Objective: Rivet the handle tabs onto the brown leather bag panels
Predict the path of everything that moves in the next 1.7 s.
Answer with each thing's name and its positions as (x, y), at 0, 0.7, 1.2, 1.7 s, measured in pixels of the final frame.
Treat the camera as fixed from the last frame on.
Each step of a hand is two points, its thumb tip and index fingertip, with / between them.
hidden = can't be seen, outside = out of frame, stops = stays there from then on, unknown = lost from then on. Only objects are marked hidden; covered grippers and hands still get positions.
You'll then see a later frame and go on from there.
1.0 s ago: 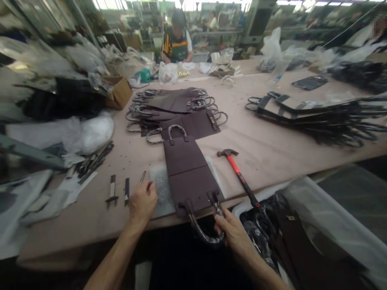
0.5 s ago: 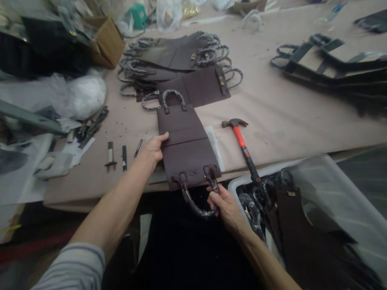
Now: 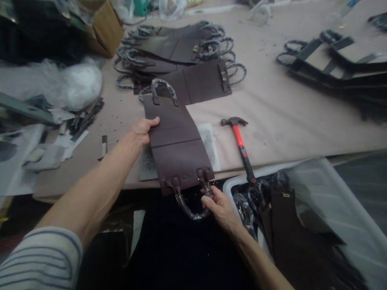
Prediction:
brown leather bag panel with handles: (176, 143) (93, 147) outside outside
left hand: (162, 118)/(163, 114) (38, 161)/(42, 138) outside outside

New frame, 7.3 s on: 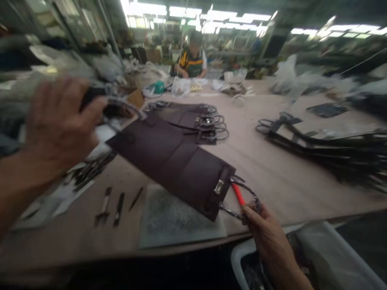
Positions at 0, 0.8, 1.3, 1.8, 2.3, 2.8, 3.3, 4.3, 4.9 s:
brown leather bag panel with metal clasp: (172, 164) (182, 185) (181, 191) (182, 190) (183, 186) stops
flat black punch with silver tip: (119, 209) (119, 209) (119, 209) (119, 209) (119, 209) (119, 209) (119, 209) (131, 211) (124, 189)
left hand: (106, 119)/(109, 106) (173, 208)/(171, 195) (173, 217)/(174, 202) (173, 221)/(181, 207) (176, 213)/(172, 197) (164, 208)/(165, 198) (119, 212)/(111, 216) (140, 212)/(134, 208) (118, 193)/(118, 194)
right hand: (239, 204)/(244, 206) (185, 261)/(187, 268) (189, 278)/(188, 282) (202, 263)/(201, 246) (202, 243)/(202, 228) (188, 227)/(189, 208) (188, 227)/(189, 208) (189, 227)/(190, 207) (187, 224)/(189, 206)

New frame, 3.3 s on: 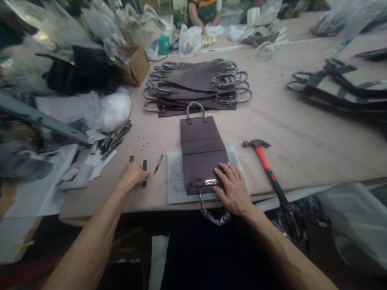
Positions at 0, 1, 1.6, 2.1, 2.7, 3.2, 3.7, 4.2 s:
flat black punch with silver tip: (145, 172) (161, 171) (149, 154) (148, 159) stops
two-pronged steel punch: (132, 160) (132, 160) (133, 162) (133, 164) (173, 170) (176, 182) stops
left hand: (149, 173)/(143, 177) (169, 171)/(163, 169) (145, 157)/(145, 158) (138, 173)/(132, 176) (185, 175)/(180, 171) (186, 183)/(184, 180) stops
right hand: (215, 186)/(216, 169) (217, 185)/(216, 169) (215, 183)/(216, 168) (215, 183)/(215, 168) (209, 196)/(199, 188) stops

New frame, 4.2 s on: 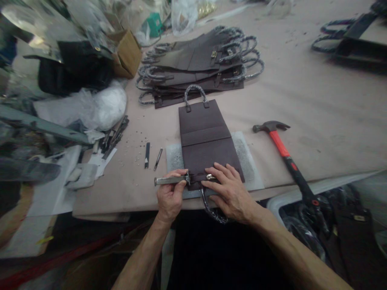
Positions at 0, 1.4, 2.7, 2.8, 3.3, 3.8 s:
claw hammer with red and black handle: (285, 155) (285, 155) (310, 133) (269, 167) (248, 190) (279, 158)
two-pronged steel punch: (172, 180) (177, 184) (186, 177) stops
left hand: (184, 180)/(181, 177) (188, 181)/(188, 179) (193, 180)/(197, 175) stops
right hand: (213, 195)/(201, 184) (214, 194)/(202, 183) (281, 150)/(285, 159) (260, 183)/(268, 187) (248, 201)/(262, 214) (272, 168)/(286, 179)

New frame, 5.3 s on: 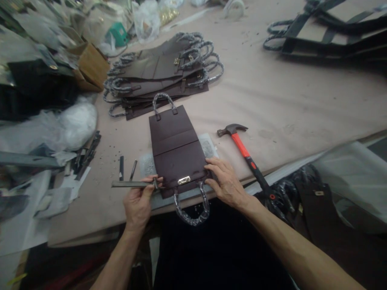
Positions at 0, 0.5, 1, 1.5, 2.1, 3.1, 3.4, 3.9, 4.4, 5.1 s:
claw hammer with red and black handle: (246, 156) (246, 156) (246, 156) (246, 156) (246, 156) (246, 156) (246, 156) (246, 156) (262, 164) (333, 203)
two-pronged steel punch: (136, 184) (171, 177) (175, 175) (175, 176) (178, 174) (187, 172) (190, 174) (200, 173) stops
left hand: (153, 183)/(153, 181) (188, 175)/(185, 171) (191, 174)/(189, 171) (190, 175)/(188, 172) (193, 174)/(192, 170) (197, 173)/(198, 171) (198, 175)/(199, 171) (201, 176)/(205, 171) (202, 176)/(204, 174) (201, 176)/(204, 176)
right hand: (207, 178)/(204, 169) (211, 181)/(207, 179) (211, 182)/(202, 180) (212, 183)/(202, 181) (212, 183)/(203, 181) (216, 186)/(202, 180) (219, 190)/(203, 181) (243, 176)/(240, 167) unknown

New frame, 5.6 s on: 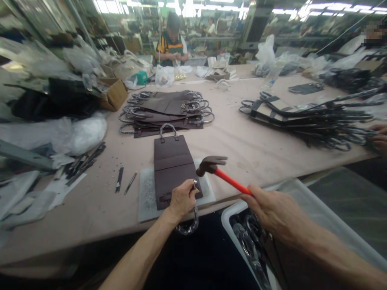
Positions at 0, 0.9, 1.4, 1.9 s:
claw hammer with red and black handle: (247, 192) (228, 178) stops
two-pronged steel punch: (196, 185) (170, 163) (126, 184) (120, 192)
left hand: (195, 188)/(197, 188) (177, 166)/(177, 167) (127, 190)/(124, 193) (170, 197)/(173, 197)
right hand: (240, 194)/(250, 202) (196, 196)/(195, 182) (196, 191)/(192, 187) (194, 190)/(191, 192)

